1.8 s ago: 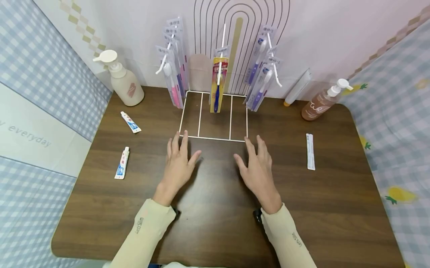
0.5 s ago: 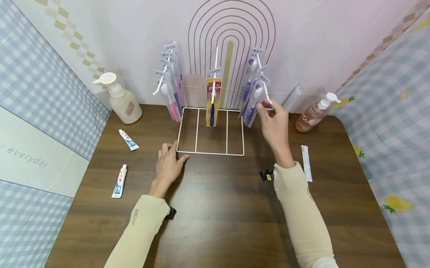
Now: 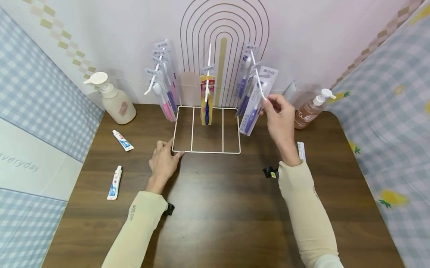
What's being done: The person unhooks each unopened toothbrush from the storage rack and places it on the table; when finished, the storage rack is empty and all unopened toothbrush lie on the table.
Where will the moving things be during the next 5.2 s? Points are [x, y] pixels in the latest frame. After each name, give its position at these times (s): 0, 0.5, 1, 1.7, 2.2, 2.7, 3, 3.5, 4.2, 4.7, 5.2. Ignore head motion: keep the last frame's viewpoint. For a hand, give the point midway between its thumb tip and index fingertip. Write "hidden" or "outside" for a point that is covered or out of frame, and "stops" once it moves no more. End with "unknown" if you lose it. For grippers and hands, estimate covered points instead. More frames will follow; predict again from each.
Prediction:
packaged purple toothbrush: [257, 103] [255, 140] [247, 150] stops
packaged purple toothbrush: [246, 93] [246, 93] [246, 93] [246, 93] [246, 93] [245, 89] [249, 88] [257, 92] [260, 134] [258, 145] [257, 147]
right hand: [264, 101] [261, 129] [251, 138] [251, 137] [253, 99] [251, 90] [253, 88] [261, 89] [264, 122] [260, 133] [259, 137]

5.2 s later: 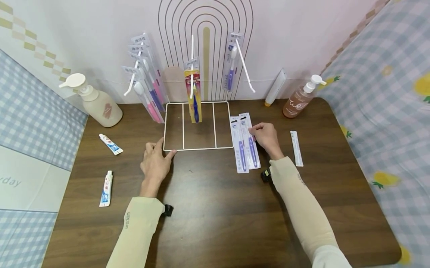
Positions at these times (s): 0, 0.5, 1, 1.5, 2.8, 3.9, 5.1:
packaged purple toothbrush: [232, 65] [232, 65] [232, 65] [232, 65] [232, 65] [246, 82] [259, 136]
right hand: [252, 130] [253, 131] [253, 131] [253, 131] [238, 72] [251, 80] [261, 127]

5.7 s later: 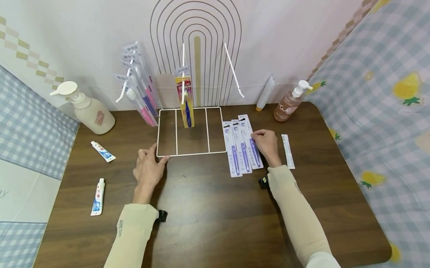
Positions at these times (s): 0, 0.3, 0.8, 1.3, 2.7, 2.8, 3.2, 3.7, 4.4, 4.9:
packaged purple toothbrush: [251, 142] [251, 142] [251, 143] [251, 143] [246, 132] stops
blue toothbrush in yellow pack: [186, 103] [186, 103] [186, 103] [186, 103] [186, 102] [186, 102] [188, 101] [204, 107] [247, 131] [261, 140]
right hand: [253, 134] [254, 135] [254, 135] [255, 136] [194, 105] [191, 104] [191, 101] [207, 106] [248, 116] [262, 125]

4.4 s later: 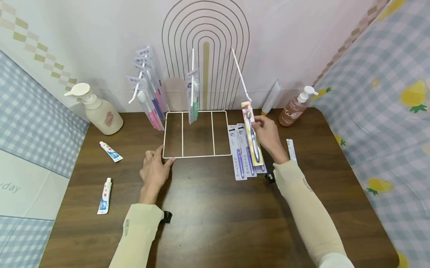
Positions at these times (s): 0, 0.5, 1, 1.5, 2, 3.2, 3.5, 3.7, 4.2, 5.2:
blue toothbrush in yellow pack: [253, 134] [266, 143] [265, 145] [264, 146] [264, 146] [255, 152] stops
packaged green toothbrush: [193, 98] [193, 98] [193, 98] [193, 98] [193, 98] [193, 98] [190, 97] [190, 96] [202, 92] [262, 130]
right hand: [254, 120] [267, 129] [264, 133] [265, 135] [265, 136] [212, 101] [197, 97] [194, 98] [206, 96] [263, 120]

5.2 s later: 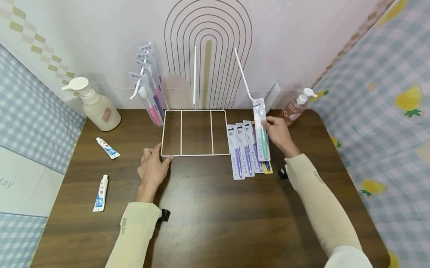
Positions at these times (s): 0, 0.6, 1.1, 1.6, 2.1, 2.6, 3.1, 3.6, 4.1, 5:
packaged green toothbrush: [261, 130] [271, 143] [269, 146] stops
left hand: [168, 148] [168, 149] [168, 148] [168, 149] [168, 149] [167, 149] [168, 149] [157, 135] [146, 107] [151, 106]
right hand: [263, 120] [270, 133] [271, 136] [271, 137] [272, 133] [231, 142] [222, 151] [225, 147] stops

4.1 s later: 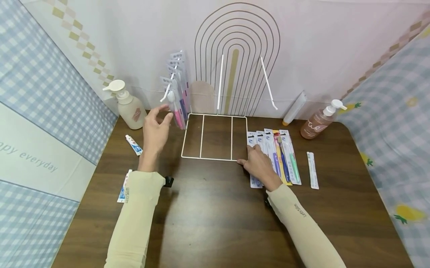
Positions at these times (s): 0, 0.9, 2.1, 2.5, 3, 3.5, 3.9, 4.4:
packaged pink toothbrush: [174, 105] [181, 103] [180, 158] stops
left hand: [172, 110] [177, 108] [178, 153] [174, 154] [174, 155] [173, 150] [172, 123] [176, 95]

